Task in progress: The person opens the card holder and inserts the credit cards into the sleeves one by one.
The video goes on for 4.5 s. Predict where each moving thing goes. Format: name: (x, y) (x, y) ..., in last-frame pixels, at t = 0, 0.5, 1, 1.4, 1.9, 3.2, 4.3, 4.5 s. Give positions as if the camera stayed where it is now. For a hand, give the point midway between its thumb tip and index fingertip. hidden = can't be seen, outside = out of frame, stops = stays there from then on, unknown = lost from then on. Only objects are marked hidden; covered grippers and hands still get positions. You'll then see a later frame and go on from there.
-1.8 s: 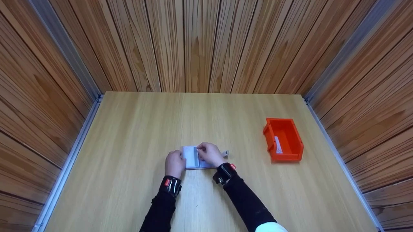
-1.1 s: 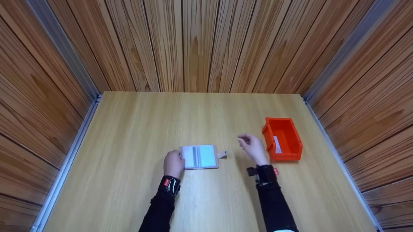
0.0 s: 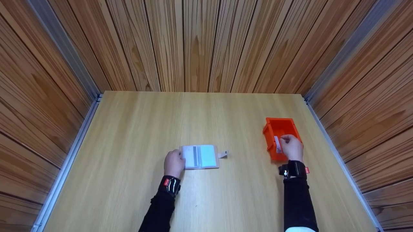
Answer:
right hand: (285, 138) (282, 141) (281, 144) (281, 147) (282, 146) (281, 145) (285, 142) (285, 140)

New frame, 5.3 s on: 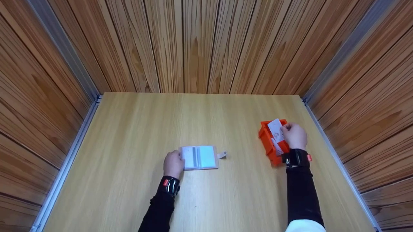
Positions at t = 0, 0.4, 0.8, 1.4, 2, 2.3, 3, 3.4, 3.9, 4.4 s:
white credit card: (277, 130) (270, 126) (261, 124) (241, 128) (225, 137) (218, 142) (208, 151) (205, 154) stops
right hand: (286, 129) (280, 124) (270, 123) (251, 127) (233, 136) (227, 140) (216, 149) (213, 152) stops

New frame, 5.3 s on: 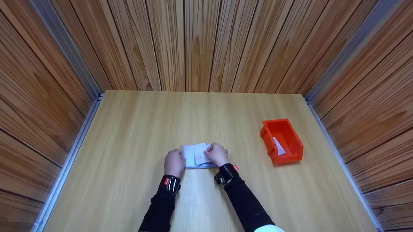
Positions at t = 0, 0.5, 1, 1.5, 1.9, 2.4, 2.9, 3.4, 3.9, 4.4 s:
white credit card: (201, 154) (197, 155) (194, 155) (192, 156) stops
right hand: (210, 153) (207, 154) (204, 154) (202, 155) (201, 155) (201, 155) (201, 155) (205, 151) (214, 146) (224, 142)

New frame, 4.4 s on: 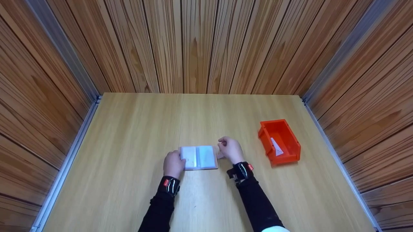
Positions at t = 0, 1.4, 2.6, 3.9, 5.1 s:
right hand: (222, 143) (263, 135) (281, 146) (281, 150) (284, 142)

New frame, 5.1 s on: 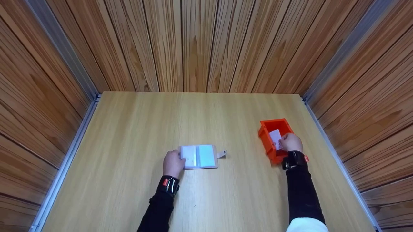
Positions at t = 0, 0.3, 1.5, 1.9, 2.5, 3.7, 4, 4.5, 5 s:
white credit card: (276, 139) (278, 136) (272, 123) (260, 124) (246, 128) (218, 138) (216, 139) (209, 142) (202, 146)
left hand: (185, 157) (186, 157) (186, 157) (186, 157) (185, 157) (186, 157) (185, 153) (195, 147) (198, 145)
right hand: (284, 142) (287, 137) (280, 124) (269, 126) (255, 131) (227, 141) (225, 142) (218, 145) (212, 148)

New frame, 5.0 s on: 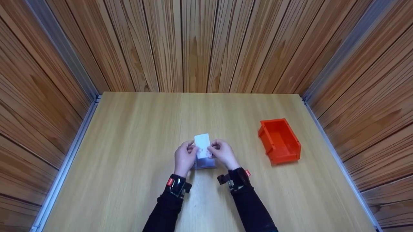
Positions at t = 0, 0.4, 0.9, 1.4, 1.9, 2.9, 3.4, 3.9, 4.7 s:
white credit card: (203, 146) (201, 147) (200, 148) (200, 149) (198, 150) (194, 155) stops
left hand: (198, 145) (198, 145) (198, 146) (198, 146) (195, 147) (191, 151) (191, 153) (192, 153) (194, 153)
right hand: (212, 148) (210, 149) (210, 150) (212, 149) (216, 148) (217, 155) stops

